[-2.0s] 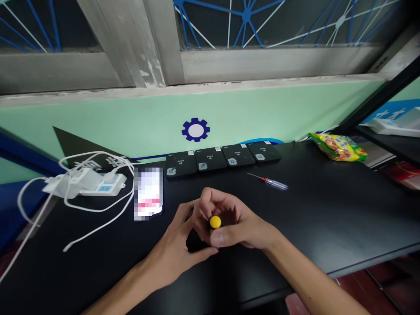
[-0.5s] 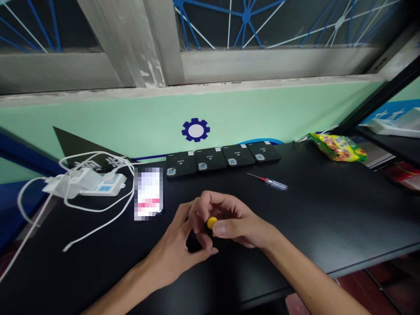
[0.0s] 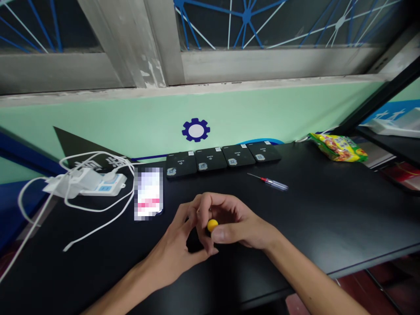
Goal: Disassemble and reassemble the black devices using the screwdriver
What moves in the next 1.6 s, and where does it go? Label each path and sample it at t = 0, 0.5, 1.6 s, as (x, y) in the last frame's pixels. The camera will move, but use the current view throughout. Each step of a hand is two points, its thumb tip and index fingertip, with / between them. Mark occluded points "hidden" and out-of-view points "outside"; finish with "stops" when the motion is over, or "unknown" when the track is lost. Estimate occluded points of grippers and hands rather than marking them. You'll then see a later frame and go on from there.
right hand: (211, 240)/(205, 230) (209, 234)/(204, 235) (216, 253)/(207, 234)

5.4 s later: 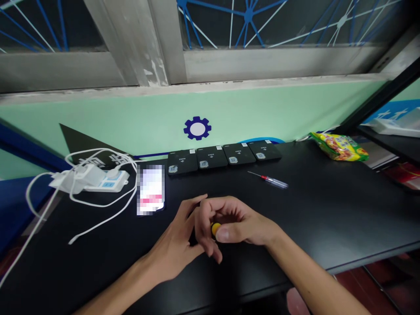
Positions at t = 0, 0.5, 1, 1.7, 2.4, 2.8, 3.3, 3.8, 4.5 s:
black and yellow screwdriver: (215, 229) (218, 223) (219, 223) (254, 184) (268, 189) (267, 190) (264, 190) stops
black set-top box: hidden hidden hidden (216, 220) (219, 217) (219, 218) (215, 205) stops
right hand: (218, 242)/(209, 236) (217, 218)/(205, 236) (216, 253)/(211, 224) (259, 164)/(241, 174) (270, 191)/(266, 185) (262, 192)/(259, 183) (219, 215)/(211, 183) stops

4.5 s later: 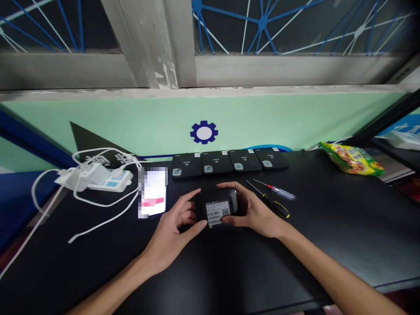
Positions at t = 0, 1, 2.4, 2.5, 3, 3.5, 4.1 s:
left hand: (206, 219)/(200, 191) (196, 207)/(198, 190) (197, 208)/(200, 192) (197, 208)/(200, 193) (197, 207)/(201, 193) (198, 210)/(201, 193) (209, 244)/(201, 189)
right hand: (223, 223)/(218, 188) (236, 200)/(218, 189) (236, 202)/(218, 191) (236, 202)/(218, 191) (236, 201)/(221, 187) (237, 194)/(221, 189) (235, 194)/(222, 188)

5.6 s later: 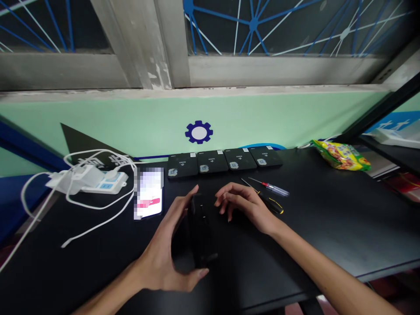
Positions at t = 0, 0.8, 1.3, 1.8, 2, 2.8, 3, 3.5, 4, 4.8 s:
black set-top box: (201, 231) (209, 231) (218, 220) (218, 219) (217, 219) stops
left hand: (202, 266)/(197, 191) (206, 254)/(210, 198) (207, 247)/(200, 192) (204, 244)/(199, 190) (203, 245)/(199, 190) (193, 214)/(195, 192) (192, 214)/(196, 192) (191, 212)/(196, 193) (208, 250)/(200, 193) (207, 246)/(203, 193)
right hand: (224, 194)/(217, 197) (214, 210)/(208, 202) (224, 199)/(218, 195) (226, 199)/(219, 199) (226, 197)/(218, 198) (232, 194)/(223, 195) (231, 194)/(223, 196) (230, 194)/(223, 196) (229, 196)/(222, 197) (227, 191)/(222, 195)

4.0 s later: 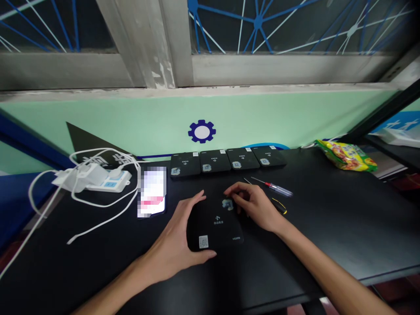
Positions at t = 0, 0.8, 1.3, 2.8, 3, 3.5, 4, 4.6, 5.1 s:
black and yellow screwdriver: (272, 200) (272, 200) (272, 200) (272, 200) (272, 200) (272, 200) (258, 188) (256, 194) (250, 198)
left hand: (211, 249)/(204, 192) (209, 245)/(206, 192) (210, 246)/(207, 194) (208, 235)/(215, 208) (213, 242)/(214, 205) (207, 254)/(213, 205) (208, 250)/(210, 197) stops
right hand: (232, 195)/(225, 196) (231, 190)/(224, 194) (223, 208)/(219, 197) (232, 233)/(228, 229) (239, 229)/(225, 225) (253, 192)/(243, 189) (253, 184)/(254, 184) (253, 178)/(252, 178) (243, 190)/(235, 190)

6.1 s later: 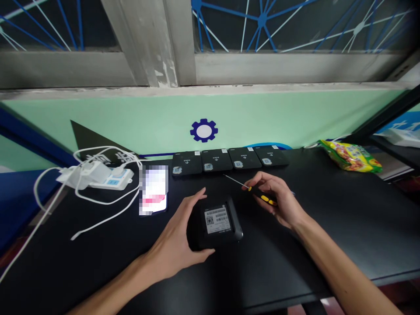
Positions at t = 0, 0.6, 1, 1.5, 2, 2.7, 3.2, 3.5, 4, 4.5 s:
black and yellow screwdriver: (257, 192) (266, 181) (260, 169) (243, 183) (254, 180) (251, 185) (238, 189) (241, 187) (240, 190) (245, 190)
left hand: (207, 246)/(205, 189) (208, 246)/(207, 193) (208, 250)/(209, 196) (207, 250)/(211, 201) stops
right hand: (258, 188)/(255, 188) (266, 173)/(257, 166) (269, 140)/(263, 179) (245, 164)/(245, 197) (263, 152)/(258, 184) (257, 163)/(250, 188) (238, 172)/(232, 179) (238, 167)/(233, 191) (241, 175)/(240, 185) (249, 174)/(237, 189)

